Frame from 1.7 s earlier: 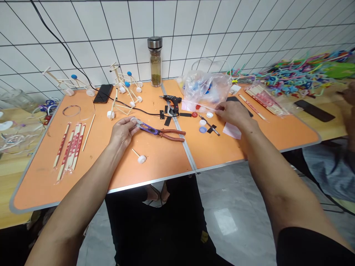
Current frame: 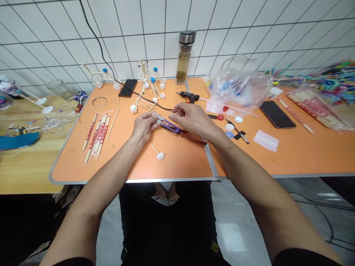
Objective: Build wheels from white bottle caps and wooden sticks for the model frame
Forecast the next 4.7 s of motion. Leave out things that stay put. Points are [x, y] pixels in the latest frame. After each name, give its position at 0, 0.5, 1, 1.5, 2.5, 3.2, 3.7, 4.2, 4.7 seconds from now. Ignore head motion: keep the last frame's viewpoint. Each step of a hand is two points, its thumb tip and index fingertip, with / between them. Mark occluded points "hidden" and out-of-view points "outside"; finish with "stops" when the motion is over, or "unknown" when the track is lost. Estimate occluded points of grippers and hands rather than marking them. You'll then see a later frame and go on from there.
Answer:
white bottle cap: [155, 116] [157, 117] [159, 117] [158, 116] [160, 113] stops
purple utility knife: [170, 126] [169, 123] [169, 122] [167, 121] [166, 118] [176, 122] [169, 119] stops
left hand: [160, 114]/[156, 114] [162, 115]/[158, 114] [158, 114]/[159, 114] [158, 115]/[160, 114] [161, 111]/[161, 110] [162, 109]/[162, 108] [164, 111]/[163, 110] [164, 110]/[162, 110] [162, 111]/[161, 108]
right hand: [170, 116]/[173, 115] [166, 125]/[166, 124] [167, 124]/[171, 123] [170, 123]/[169, 122] [171, 122]/[167, 120] [166, 119]/[165, 121] [169, 121]/[166, 123] [168, 122]/[165, 119] [168, 121]/[166, 116]

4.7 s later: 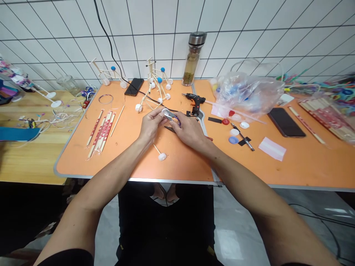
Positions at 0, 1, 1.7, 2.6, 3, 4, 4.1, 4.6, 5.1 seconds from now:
right hand: [172, 122]/[171, 116] [173, 121]/[175, 120] [173, 115]/[165, 123] [172, 117]/[166, 122] [171, 120]/[168, 119] [172, 116]/[167, 123] stops

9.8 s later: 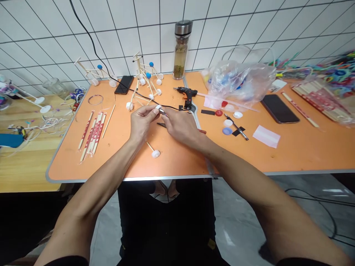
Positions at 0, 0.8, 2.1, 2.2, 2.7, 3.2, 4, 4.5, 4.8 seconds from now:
right hand: [164, 117]/[161, 116] [163, 110]/[158, 119] [161, 114]/[159, 116] [162, 110]/[159, 118] [160, 112]/[159, 118] [169, 117]/[164, 112] [160, 115]/[158, 115] [163, 113]/[162, 114] [160, 110]/[159, 117]

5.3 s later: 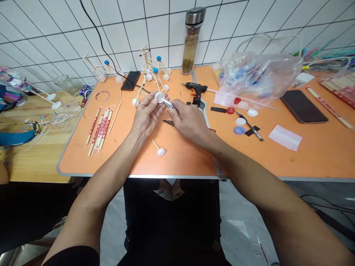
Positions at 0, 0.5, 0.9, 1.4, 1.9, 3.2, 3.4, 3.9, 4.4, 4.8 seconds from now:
white bottle cap: [160, 98] [162, 99] [163, 99] [163, 100] [164, 100] [164, 101] [164, 102] [165, 99] [164, 100] [164, 105]
left hand: [160, 96]/[159, 94] [163, 99]/[162, 96] [164, 99]/[163, 96] [163, 99]/[162, 96] [164, 102]/[164, 97] [167, 100]/[165, 97] [168, 102]/[166, 101] [166, 101]/[164, 97] [167, 100]/[165, 98] [168, 102]/[165, 104]
right hand: [171, 109]/[169, 109] [171, 110]/[170, 107] [172, 111]/[172, 108] [171, 110]/[172, 108] [171, 110]/[173, 108] [167, 104]/[167, 110] [166, 110]/[166, 113] [168, 104]/[163, 115] [167, 104]/[165, 113] [168, 113]/[167, 112]

